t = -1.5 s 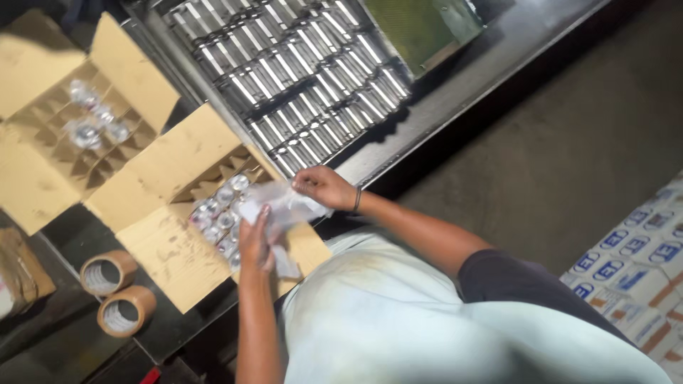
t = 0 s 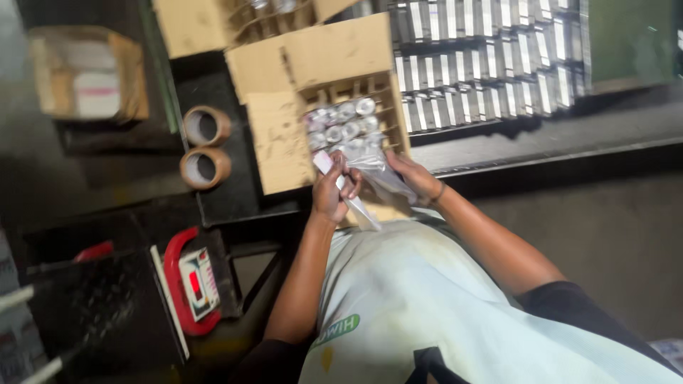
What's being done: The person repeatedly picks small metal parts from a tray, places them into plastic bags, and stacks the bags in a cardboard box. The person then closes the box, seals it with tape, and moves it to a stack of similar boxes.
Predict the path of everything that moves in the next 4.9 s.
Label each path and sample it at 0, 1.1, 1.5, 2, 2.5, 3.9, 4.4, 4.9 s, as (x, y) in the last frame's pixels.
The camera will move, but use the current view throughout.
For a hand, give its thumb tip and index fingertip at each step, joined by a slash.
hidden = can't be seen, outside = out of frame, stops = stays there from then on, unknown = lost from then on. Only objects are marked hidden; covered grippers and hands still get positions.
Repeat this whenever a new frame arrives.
small bundle of plastic bags: (344, 188) (335, 183) (376, 163) (352, 164) (355, 160) (293, 173) (300, 199) (291, 205)
clear plastic bag: (378, 173) (300, 101) stops
clear plastic bag: hidden (373, 162) (401, 169) (363, 149) (366, 139) (295, 146) (329, 175) (317, 98)
shiny metal cylinder: hidden hidden hidden (516, 86) (386, 150) (347, 150) (338, 181) (317, 100)
left hand: (339, 157)/(343, 167) (330, 161)/(328, 146) (387, 165)/(381, 166) (368, 162)/(362, 157) (365, 151)/(364, 148) (302, 173)/(299, 162) (296, 165)/(305, 165) (293, 178)/(296, 178)
right hand: (386, 159)/(371, 151) (387, 144)/(386, 148) (418, 173)/(430, 158) (496, 83)/(519, 69) (408, 159)/(407, 167) (356, 149)/(353, 161) (327, 170)/(321, 166) (293, 91)/(317, 75)

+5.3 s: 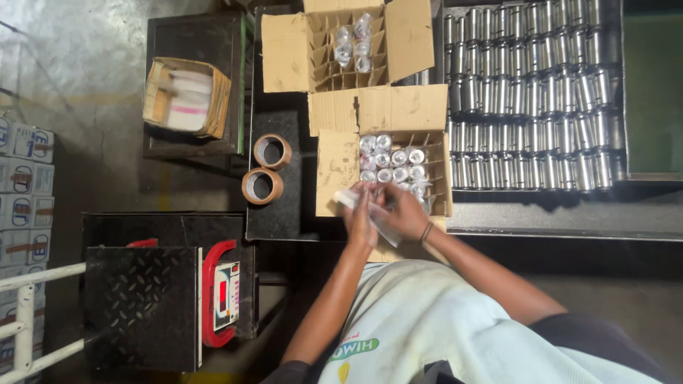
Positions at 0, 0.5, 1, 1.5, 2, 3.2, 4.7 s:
clear plastic bag: (374, 217) (438, 226) (418, 206) (427, 190) (410, 208) (399, 132) (396, 135)
shiny metal cylinder: hidden hidden (604, 170) (489, 200) (414, 203) (400, 134) (396, 135)
brown tape roll: (261, 186) (261, 186) (261, 186) (261, 186) (261, 186) (257, 174) (204, 233)
left hand: (367, 190)/(370, 185) (433, 197)/(432, 215) (416, 194)/(407, 200) (425, 182)/(422, 192) (406, 198)/(414, 204) (271, 183)/(265, 176) (205, 163)/(195, 164)
right hand: (376, 195)/(382, 181) (432, 211)/(427, 190) (563, 183)/(597, 176) (509, 200)/(494, 212) (425, 208)/(420, 195) (390, 131)/(409, 128) (357, 142)/(374, 130)

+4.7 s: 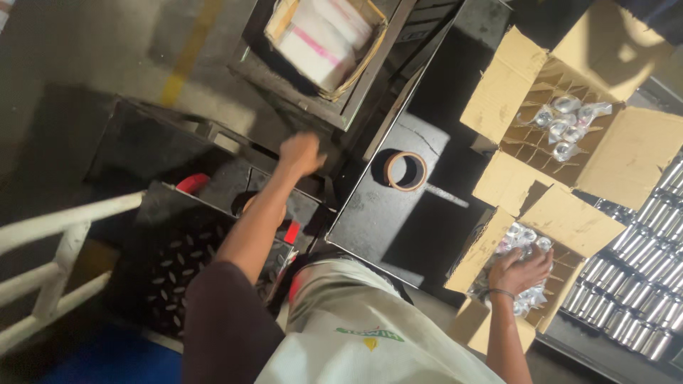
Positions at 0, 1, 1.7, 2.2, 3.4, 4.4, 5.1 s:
stack of white plastic bags: (315, 48) (315, 48) (330, 47) hidden (462, 318) (477, 326) (484, 326)
left hand: (330, 157)/(315, 149) (339, 59)/(336, 56) (348, 49)/(339, 30) unknown
right hand: (519, 246)/(541, 243) (517, 243)/(533, 239) (515, 253)/(533, 247) (518, 261)/(533, 256) (514, 342)/(475, 310) (521, 340)/(497, 296) (500, 334)/(504, 311)

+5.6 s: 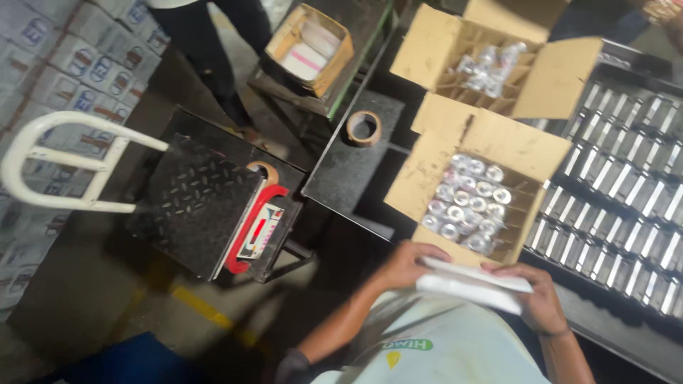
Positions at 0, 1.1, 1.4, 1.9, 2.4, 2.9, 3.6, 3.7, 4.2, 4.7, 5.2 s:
stack of white plastic bags: (473, 284) (494, 262) (506, 240) (480, 248) (481, 255) (505, 240) (430, 244) (428, 241) (423, 236) (448, 230) (481, 219)
clear plastic bag: hidden hidden hidden (620, 298) (586, 280) (573, 256) (523, 205) (519, 179) (512, 178) (513, 185) (513, 185)
shiny metal cylinder: hidden hidden hidden hidden hidden (601, 283) (526, 216) (518, 184) (512, 178) (513, 185) (513, 185)
left hand: (429, 272)/(447, 254) (442, 229)/(452, 227) (495, 230)/(509, 221) (502, 243)/(504, 241) (528, 268)/(525, 263) (522, 246)/(515, 249) (452, 221)/(451, 225) (447, 218)/(444, 226) (437, 221)/(442, 219) (477, 211)/(476, 210) (491, 234)/(479, 226)
right hand: (494, 285)/(484, 274) (552, 302)/(558, 288) (514, 290)/(522, 286) (589, 273)/(576, 278) (562, 278)/(588, 259) (586, 268)/(561, 270) (519, 199)/(530, 195) (518, 175)/(526, 177) (509, 170)/(535, 171) (499, 223)/(498, 227) (591, 267)/(645, 270)

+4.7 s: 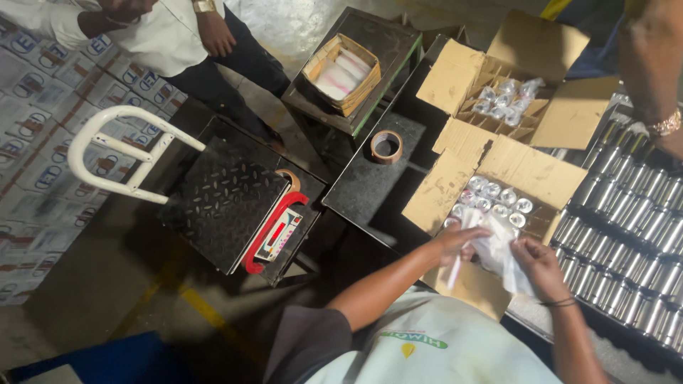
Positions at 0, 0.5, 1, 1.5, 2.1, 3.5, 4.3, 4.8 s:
stack of white plastic bags: (459, 251) (492, 241) (515, 254) (531, 288) (426, 264) (507, 250) (512, 277) (457, 249)
clear plastic bag: (499, 251) (503, 259) (538, 263) (503, 261) (490, 261) hidden hidden hidden
shiny metal cylinder: hidden (652, 319) (606, 297) (534, 275) (489, 262) hidden hidden hidden
clear plastic bag: hidden hidden hidden hidden hidden (516, 268) (514, 246) (502, 255)
shiny metal cylinder: hidden hidden hidden hidden hidden hidden (537, 260) (509, 262)
left hand: (489, 234)/(488, 233) (501, 256)/(490, 248) (528, 264)/(518, 258) (520, 290)/(530, 284) (445, 247)/(444, 252) (512, 263)/(506, 254) (501, 283)/(518, 275) (478, 233)/(478, 243)
right hand: (510, 246)/(509, 251) (604, 301)/(660, 308) (629, 301)/(598, 303) (530, 285)/(535, 263) (498, 278)/(504, 267) unknown

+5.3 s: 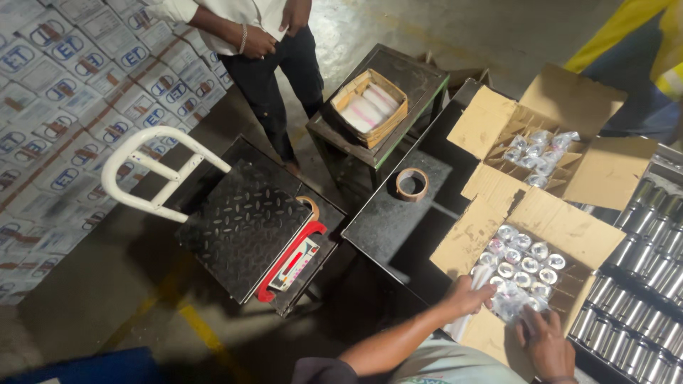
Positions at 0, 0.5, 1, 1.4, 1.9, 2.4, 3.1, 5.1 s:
stack of white plastic bags: (470, 299) (471, 295) (479, 294) (474, 289) (484, 297) (469, 288) (467, 297) (558, 318)
clear plastic bag: (514, 302) (537, 309) (523, 307) (528, 310) (554, 311) (515, 301) (527, 323) hidden
shiny metal cylinder: (525, 313) (542, 325) (528, 314) (540, 324) (558, 325) (529, 318) (535, 337) hidden
left hand: (495, 289)/(490, 295) (509, 320)/(504, 304) (503, 314)/(497, 296) (503, 312)/(499, 287) (515, 315)/(507, 302) (505, 311)/(491, 290) (483, 321)/(482, 299) (564, 329)/(553, 324)
right hand: (522, 320)/(529, 305) (560, 311)/(549, 304) (519, 318)/(525, 309) (560, 310)/(544, 308) (567, 309)/(549, 302) (521, 322)/(526, 310) (549, 340)/(545, 330) unknown

